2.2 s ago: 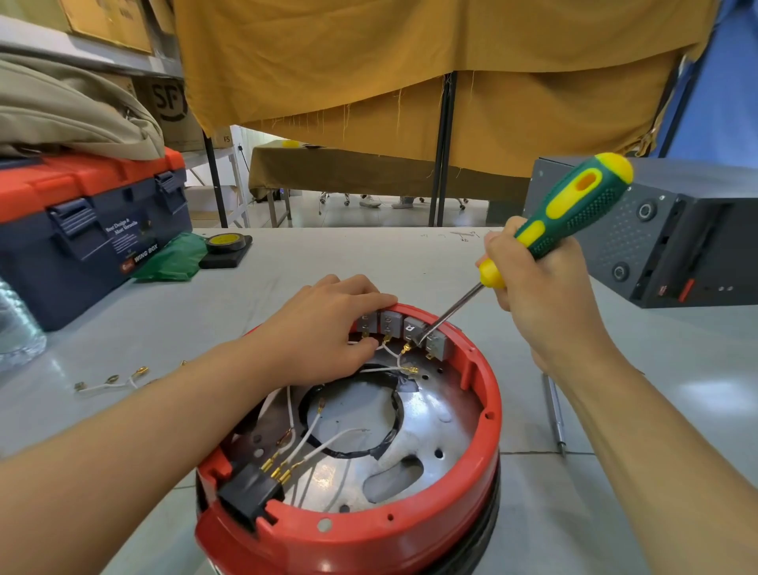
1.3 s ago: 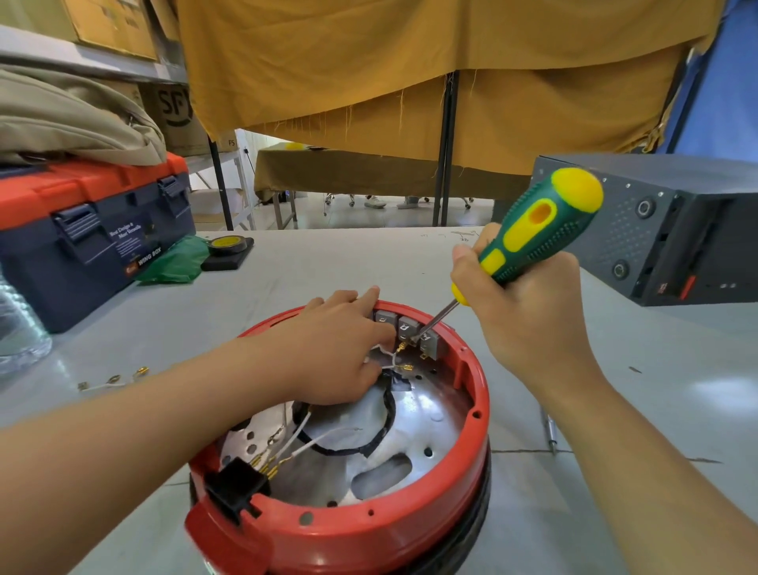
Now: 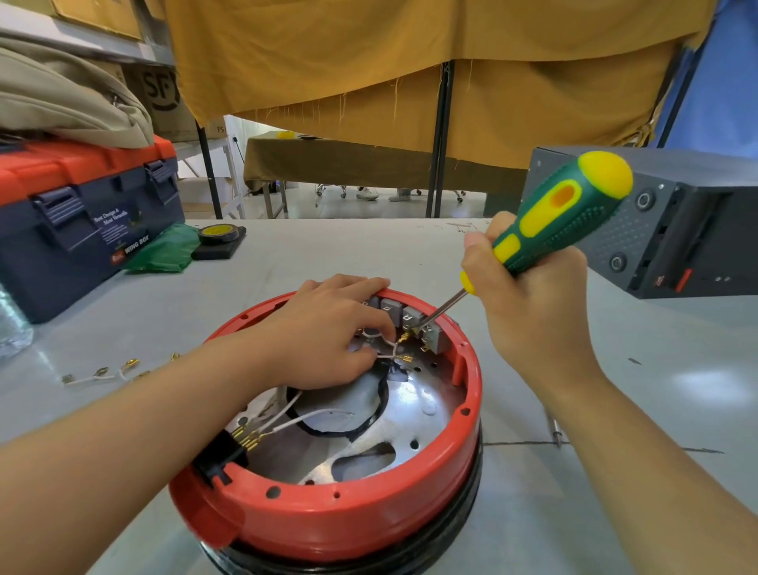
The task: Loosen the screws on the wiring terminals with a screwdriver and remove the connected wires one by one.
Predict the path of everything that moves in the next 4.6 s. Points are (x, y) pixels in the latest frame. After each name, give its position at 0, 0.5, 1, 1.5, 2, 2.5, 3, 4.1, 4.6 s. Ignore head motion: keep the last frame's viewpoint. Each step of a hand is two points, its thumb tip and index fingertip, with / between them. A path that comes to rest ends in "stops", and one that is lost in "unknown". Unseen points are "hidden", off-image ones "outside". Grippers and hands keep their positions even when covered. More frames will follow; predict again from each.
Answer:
green and yellow screwdriver: (507, 249) (519, 236) (494, 257) (524, 236) (523, 242) (502, 252) (506, 252) (524, 237) (497, 258)
left hand: (379, 344)/(407, 332) (378, 345)/(406, 330) (379, 347)/(401, 327) (385, 341)/(414, 280) (382, 342)/(411, 282) (385, 345)/(406, 332) stops
right hand: (469, 228)/(483, 285) (485, 223)/(487, 275) (456, 238)/(475, 289) (485, 223)/(489, 266) (488, 225)/(489, 275) (469, 233)/(471, 279) (473, 233)/(470, 279) (487, 222)/(497, 274) (462, 236)/(475, 288)

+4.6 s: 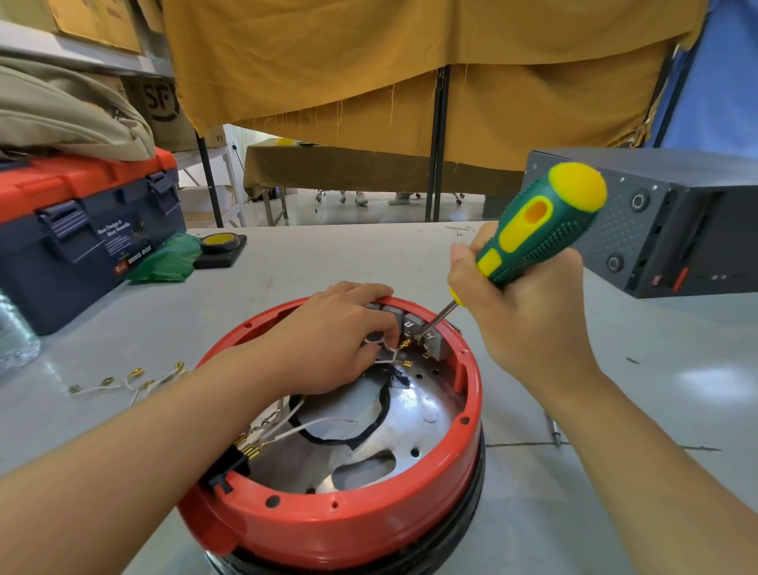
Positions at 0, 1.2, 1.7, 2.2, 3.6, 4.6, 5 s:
green and yellow screwdriver: (490, 263) (513, 242) (524, 244) (517, 246) (530, 244) (501, 261) (510, 252)
branched white wire with brass terminals: (394, 354) (392, 355) (391, 355) (397, 361) (397, 361) (412, 369) (412, 370)
left hand: (386, 337)/(401, 337) (391, 334)/(396, 341) (384, 336)/(405, 309) (377, 334)/(414, 288) (390, 360)/(409, 297) (396, 360)/(417, 354) (397, 363)/(419, 354)
right hand: (456, 243)/(471, 293) (482, 229)/(479, 279) (484, 231)/(490, 276) (478, 234)/(486, 277) (486, 224)/(494, 267) (468, 242)/(473, 289) (463, 238)/(486, 284)

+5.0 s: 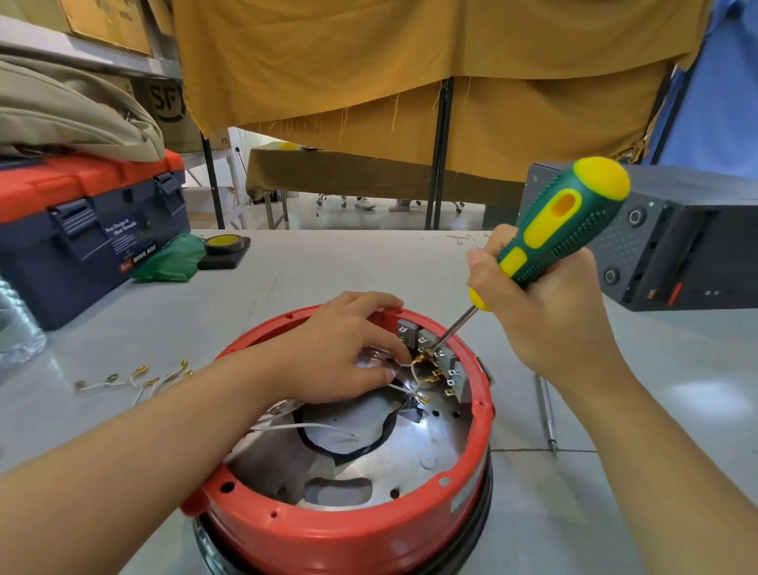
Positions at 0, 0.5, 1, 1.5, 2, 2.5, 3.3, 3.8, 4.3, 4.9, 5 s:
green and yellow screwdriver: (513, 263) (492, 269) (518, 247) (530, 246) (512, 258) (554, 242) (541, 247) (502, 272) (520, 257) stops
left hand: (400, 368)/(421, 360) (404, 370)/(421, 360) (404, 368)/(416, 360) (403, 366)/(416, 358) (401, 364)/(412, 361) (383, 340)/(400, 320) (375, 341)/(402, 302) (388, 348)/(405, 320) (397, 354)/(417, 345) stops
right hand: (469, 249)/(489, 294) (460, 248)/(478, 301) (487, 231)/(491, 285) (496, 232)/(498, 280) (482, 247)/(485, 287) (511, 228)/(510, 274) (504, 226)/(501, 278) (475, 254)/(481, 301) (480, 241)/(491, 294) (486, 244)/(499, 288) (486, 243)/(498, 289)

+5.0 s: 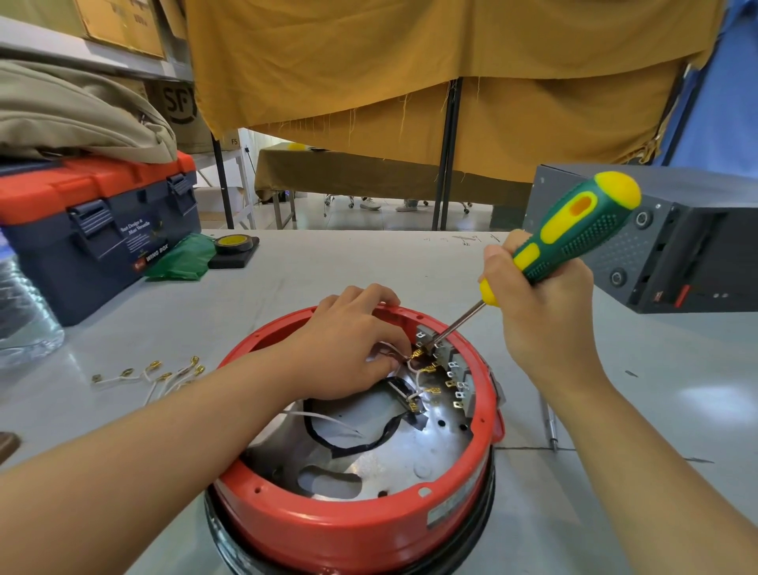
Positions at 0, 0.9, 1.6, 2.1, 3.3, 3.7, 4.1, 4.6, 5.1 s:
green and yellow screwdriver: (527, 257) (566, 245) (563, 252) (509, 266) (484, 282) (510, 273) (525, 266) (523, 271) (537, 261)
round red appliance base: (354, 443) (353, 439) (349, 437) (355, 437) (372, 442) (346, 440) (331, 445) (332, 444) (327, 450)
branched white wire with brass terminals: (416, 376) (412, 372) (415, 367) (328, 505) stops
left hand: (405, 356)/(421, 349) (403, 352)/(409, 359) (391, 337)/(411, 335) (285, 354)/(274, 318) (265, 341)/(286, 322) (298, 306)/(337, 301) (343, 304)/(379, 304) (352, 325)/(382, 299) (369, 324)/(400, 306)
right hand: (489, 245)/(500, 290) (523, 230)/(521, 273) (535, 222)/(504, 253) (476, 239)/(461, 264) (445, 278)/(433, 263) (476, 253)/(463, 262) (489, 239)/(477, 278) (473, 247)/(475, 279) (489, 241)/(486, 277)

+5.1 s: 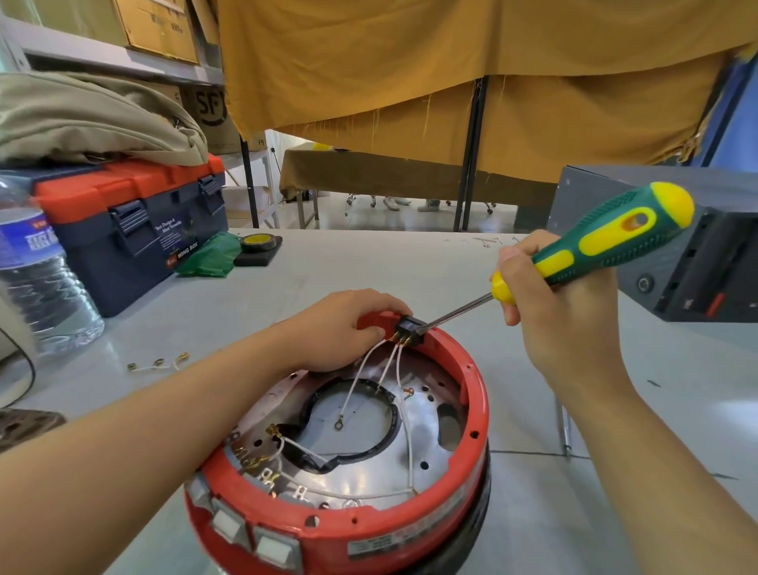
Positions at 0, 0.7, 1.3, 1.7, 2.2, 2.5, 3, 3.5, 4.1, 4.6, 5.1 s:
green and yellow screwdriver: (551, 267) (542, 270) (552, 263) (566, 262) (563, 260) (561, 258) (552, 259) (566, 262) (531, 276) (564, 264) (541, 269)
branched white wire with brass terminals: (346, 496) (346, 496) (346, 496) (346, 496) (346, 496) (346, 496) (346, 496) (346, 496) (346, 496) (346, 496) (297, 457)
left hand: (385, 324)/(415, 307) (394, 336)/(416, 307) (398, 340)/(417, 310) (399, 342)/(418, 308) (400, 342)/(418, 309) (401, 343)/(419, 308) (403, 344)/(418, 310) (402, 345)/(417, 309) (402, 350)/(418, 310) (405, 337)/(417, 312) (331, 444)/(343, 437)
right hand: (503, 247)/(500, 282) (492, 250)/(492, 290) (506, 247)/(503, 287) (523, 252)/(517, 278) (519, 253)/(511, 284) (517, 244)/(504, 281) (506, 244)/(498, 281) (523, 259)/(515, 281) (497, 267)/(491, 297) (524, 254)/(519, 281) (503, 253)/(500, 286)

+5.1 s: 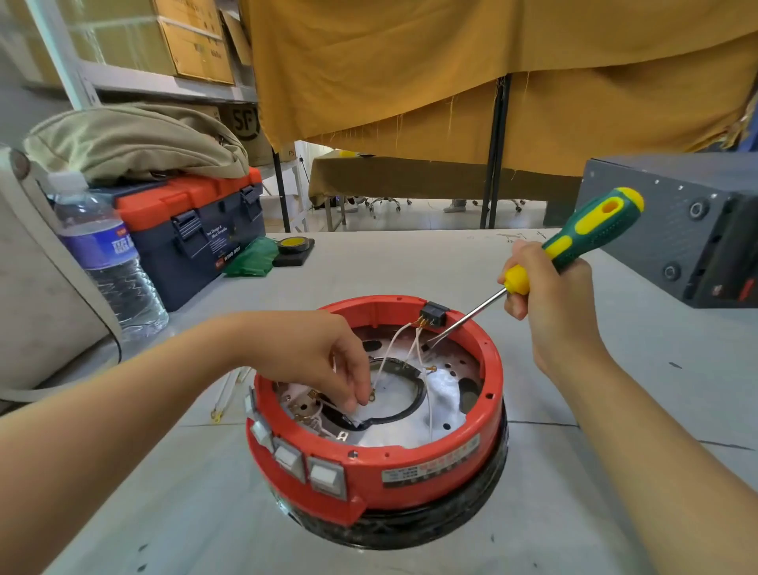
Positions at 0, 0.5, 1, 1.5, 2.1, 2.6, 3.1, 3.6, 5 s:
green and yellow screwdriver: (550, 254) (554, 254) (565, 252) (543, 256) (498, 279) (497, 277) (549, 255) (552, 250) (559, 236)
branched white wire with brass terminals: (338, 411) (337, 413) (345, 386) (328, 355) (227, 363) (224, 364) hidden hidden (223, 351)
left hand: (365, 408)/(375, 403) (364, 382)/(363, 390) (339, 331)/(342, 342) (311, 312)/(316, 319) (215, 344)/(216, 349) (219, 338)/(222, 342) (399, 318)/(396, 271) (417, 352)/(420, 295) (433, 353)/(422, 349)
right hand: (515, 241)/(512, 270) (517, 240)/(513, 269) (534, 231)/(523, 263) (515, 227)/(493, 247) (461, 264)/(449, 269) (462, 262)/(448, 268) (513, 232)/(511, 259) (512, 234)/(515, 266) (514, 227)/(521, 258)

